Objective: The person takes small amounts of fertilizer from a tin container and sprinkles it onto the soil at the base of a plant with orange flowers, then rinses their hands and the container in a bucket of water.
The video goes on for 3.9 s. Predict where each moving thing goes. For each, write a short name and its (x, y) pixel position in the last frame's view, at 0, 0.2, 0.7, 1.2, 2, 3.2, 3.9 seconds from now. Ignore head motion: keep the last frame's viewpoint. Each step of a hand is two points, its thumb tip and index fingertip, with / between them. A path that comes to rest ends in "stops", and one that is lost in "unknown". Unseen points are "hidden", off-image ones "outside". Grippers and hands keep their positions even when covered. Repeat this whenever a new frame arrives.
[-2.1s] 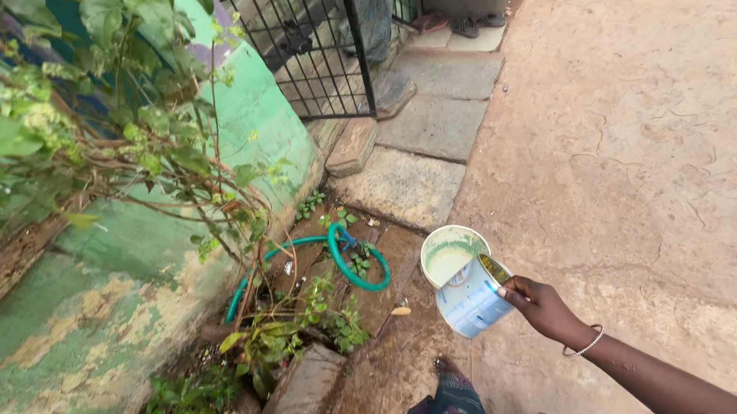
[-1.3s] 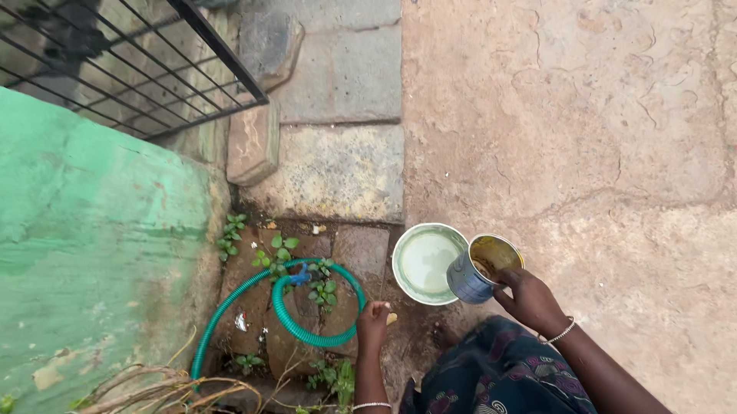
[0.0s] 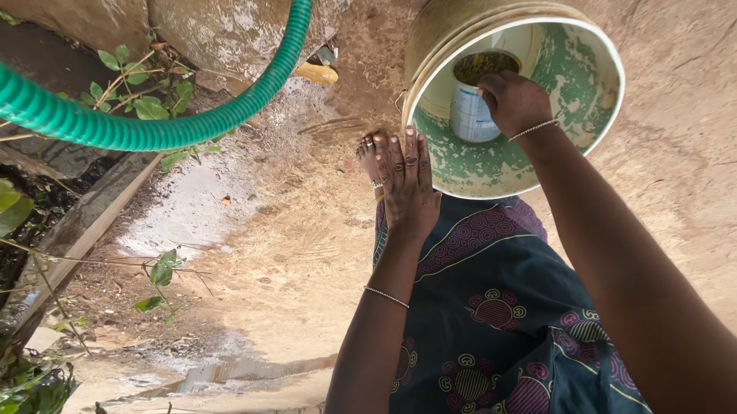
blue and white tin can: (481, 98) (476, 89) (463, 80) (466, 82) (434, 350) outside outside
left hand: (440, 190)/(418, 138) (440, 188)/(419, 138) (447, 190)/(413, 138) (441, 199)/(409, 135) (439, 388)/(432, 340) outside outside
right hand: (483, 92)/(484, 88) (475, 82)/(475, 79) (464, 72)/(467, 67) (470, 115)/(473, 110) (457, 407)/(460, 388) unknown

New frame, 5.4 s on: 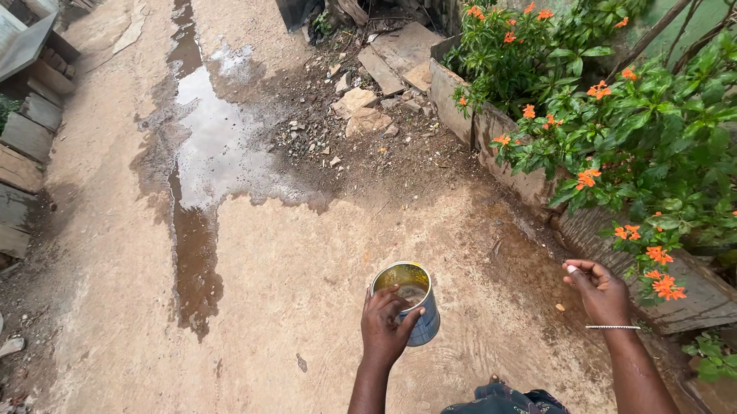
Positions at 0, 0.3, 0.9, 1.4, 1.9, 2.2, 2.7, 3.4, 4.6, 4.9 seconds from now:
blue and white tin can: (407, 301) (411, 250) (382, 176) (403, 140) (427, 115) (435, 94) (460, 54) (487, 45) (520, 29) (509, 38)
left hand: (422, 309)/(408, 307) (422, 262)/(410, 262) (386, 183)/(376, 183) (405, 145)/(398, 144) (425, 119)/(419, 119) (432, 97)/(428, 96) (455, 58)/(451, 57) (478, 49)/(478, 48) (516, 34)/(517, 34) (507, 44)/(505, 40)
right hand: (572, 269)/(569, 263) (560, 248)/(555, 243) (504, 196)/(504, 191) (542, 186)/(544, 182) (590, 118)/(589, 119) (595, 123)/(594, 123) (582, 124)/(587, 123) (577, 120)/(575, 121) (592, 93)/(591, 93) (612, 91)/(614, 88)

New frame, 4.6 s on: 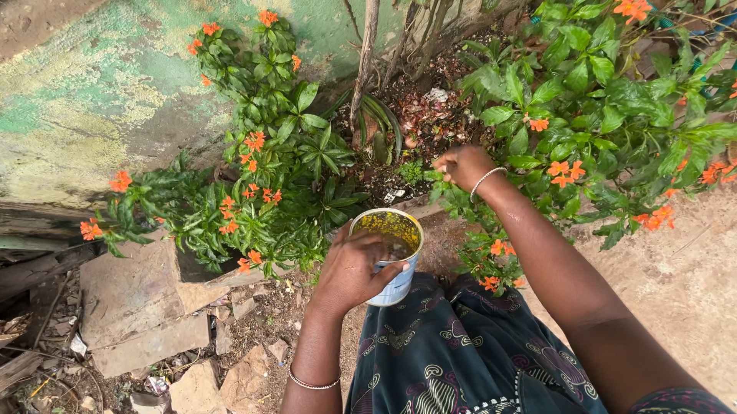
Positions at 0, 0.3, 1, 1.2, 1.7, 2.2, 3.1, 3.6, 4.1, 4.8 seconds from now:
blue and white tin can: (387, 254) (384, 270) (400, 248) (393, 252) (426, 234) (377, 242) (473, 125) (405, 197) (402, 214) (430, 160)
left hand: (404, 268)/(391, 260) (404, 281)/(382, 275) (417, 264)/(396, 256) (413, 267)/(398, 248) (446, 251)/(431, 239) (394, 253)/(371, 248) (494, 139)/(481, 119) (422, 196)/(404, 189) (420, 213)/(400, 203) (451, 163)/(436, 151)
right hand: (443, 165)/(436, 164) (473, 153)/(465, 148) (453, 137)/(464, 156) (458, 158)/(478, 163) (443, 163)/(438, 178) (489, 62)/(493, 53) (505, 59)/(497, 66) (505, 123)/(515, 115) (513, 115)/(508, 109) (497, 12)/(502, 31)

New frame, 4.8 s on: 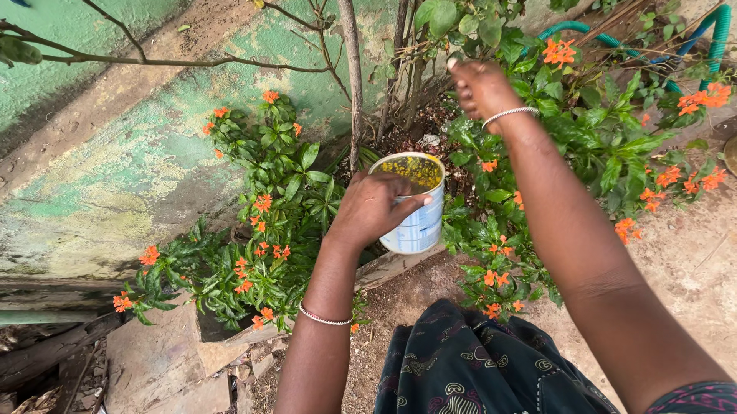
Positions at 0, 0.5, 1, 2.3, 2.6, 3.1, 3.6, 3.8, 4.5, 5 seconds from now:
blue and white tin can: (409, 204) (377, 249) (391, 265) (384, 304) (448, 301) (440, 286) (458, 255) (464, 240) (482, 181) (462, 173)
left hand: (427, 205)/(414, 194) (394, 249)/(371, 243) (407, 266)/(383, 260) (403, 301)/(380, 296) (475, 315)/(464, 295) (458, 289)/(439, 275) (490, 252)/(475, 233) (494, 240)/(474, 225) (530, 175)/(522, 147) (500, 163)/(481, 144)
right hand: (453, 67)/(461, 82) (523, 75)/(534, 67) (496, 127)/(491, 122) (504, 228)/(508, 229) (501, 220)/(493, 233) (522, 196)/(528, 206) (488, 173)/(476, 188) (490, 168)/(482, 181) (530, 74)/(518, 80) (520, 68)/(518, 80)

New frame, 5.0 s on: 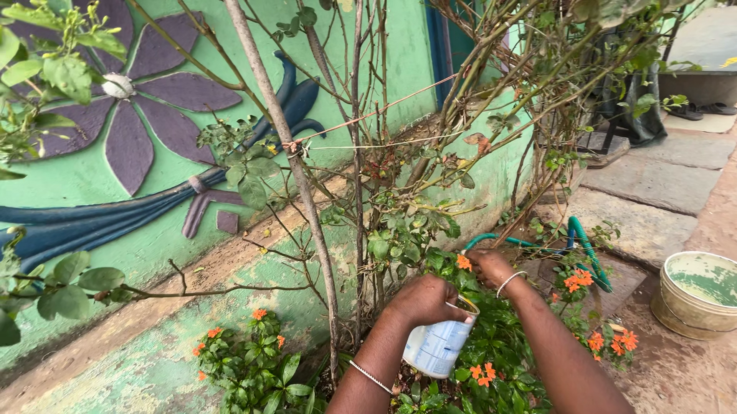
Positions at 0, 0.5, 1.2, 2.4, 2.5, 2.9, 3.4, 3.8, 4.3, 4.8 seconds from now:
blue and white tin can: (440, 336) (448, 335) (446, 333) outside outside outside outside outside outside outside
left hand: (466, 322)/(449, 310) (477, 325)/(461, 306) (472, 319)/(447, 306) (432, 396)/(425, 397) outside outside outside outside outside outside
right hand: (468, 254)/(469, 262) (471, 251)/(479, 260) (470, 241)/(476, 252) (445, 308)/(442, 316) (446, 322)/(442, 329) (447, 349)/(447, 362) (454, 289)/(459, 281) (443, 298)/(439, 292) outside outside

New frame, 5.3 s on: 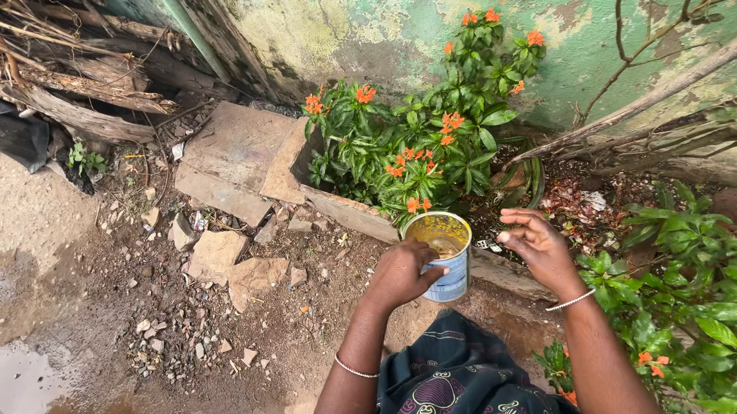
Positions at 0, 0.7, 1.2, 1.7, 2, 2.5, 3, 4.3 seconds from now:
blue and white tin can: (440, 255) (328, 253) (295, 261) (348, 232) (358, 188) (306, 206) (330, 198) (338, 185)
left hand: (444, 275)/(435, 262) (335, 257)/(326, 252) (296, 259)/(286, 261) (368, 233)/(360, 219) (373, 198)/(365, 190) (318, 209)/(301, 207) (346, 199)/(338, 188) (351, 192)/(347, 181)
right hand: (500, 244)/(500, 218) (489, 229)/(482, 229) (463, 238)/(460, 236) (450, 182)/(440, 189) (401, 133)/(393, 144) (369, 40)/(387, 36) (415, 128)/(406, 137) (417, 155)/(409, 165)

